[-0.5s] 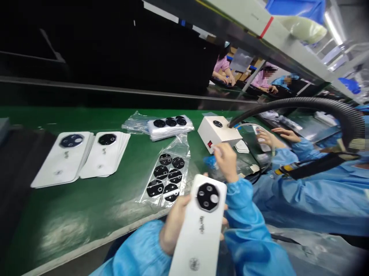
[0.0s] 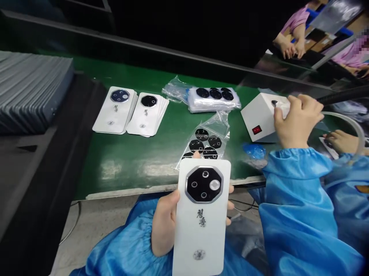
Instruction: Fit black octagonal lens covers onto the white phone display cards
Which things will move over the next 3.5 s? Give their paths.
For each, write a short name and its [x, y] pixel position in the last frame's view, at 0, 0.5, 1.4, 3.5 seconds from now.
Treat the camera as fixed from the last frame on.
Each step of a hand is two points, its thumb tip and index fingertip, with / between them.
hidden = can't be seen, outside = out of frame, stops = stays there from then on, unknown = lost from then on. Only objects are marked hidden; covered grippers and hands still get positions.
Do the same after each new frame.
white phone display card: [201, 217] [206, 216] [198, 204] [199, 209]
white cleaning wipe: [284, 110] [275, 120] stops
left hand: [186, 186]/[216, 169] [185, 192]/[223, 177] [180, 181]/[185, 152] [178, 188]/[205, 161]
right hand: [270, 111]/[278, 101] [198, 162]/[202, 139] [209, 172]/[212, 164] [207, 172]/[210, 168]

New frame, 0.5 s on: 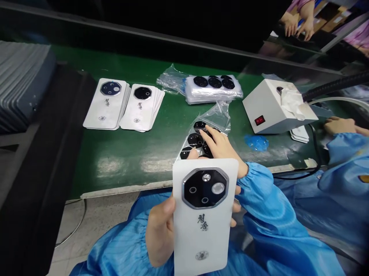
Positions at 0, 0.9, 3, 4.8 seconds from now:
white phone display card: [203, 219] [196, 202] [196, 210] [195, 212]
left hand: [180, 192]/[222, 173] [174, 178]/[182, 147] [171, 188]/[203, 156] [178, 187]/[200, 157]
right hand: [198, 157]/[201, 132] [209, 166]/[212, 158] [207, 167]/[210, 162] [210, 167]/[208, 161]

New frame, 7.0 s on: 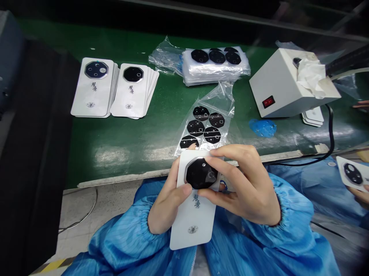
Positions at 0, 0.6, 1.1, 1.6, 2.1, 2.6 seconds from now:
white phone display card: [195, 200] [194, 201] [192, 207] [190, 215] [193, 213] [193, 213]
black octagonal lens cover: [202, 174] [200, 174] [194, 177] [192, 183] [193, 178] [194, 179]
left hand: [195, 181]/[183, 144] [189, 175]/[180, 147] [182, 180]/[172, 142] [179, 187]/[169, 144] [181, 179]/[164, 139] [194, 191]/[158, 138]
right hand: [201, 188]/[207, 162] [199, 188]/[204, 161] [196, 193]/[197, 162] [196, 202]/[195, 165] [197, 206]/[197, 158] [202, 207]/[207, 167]

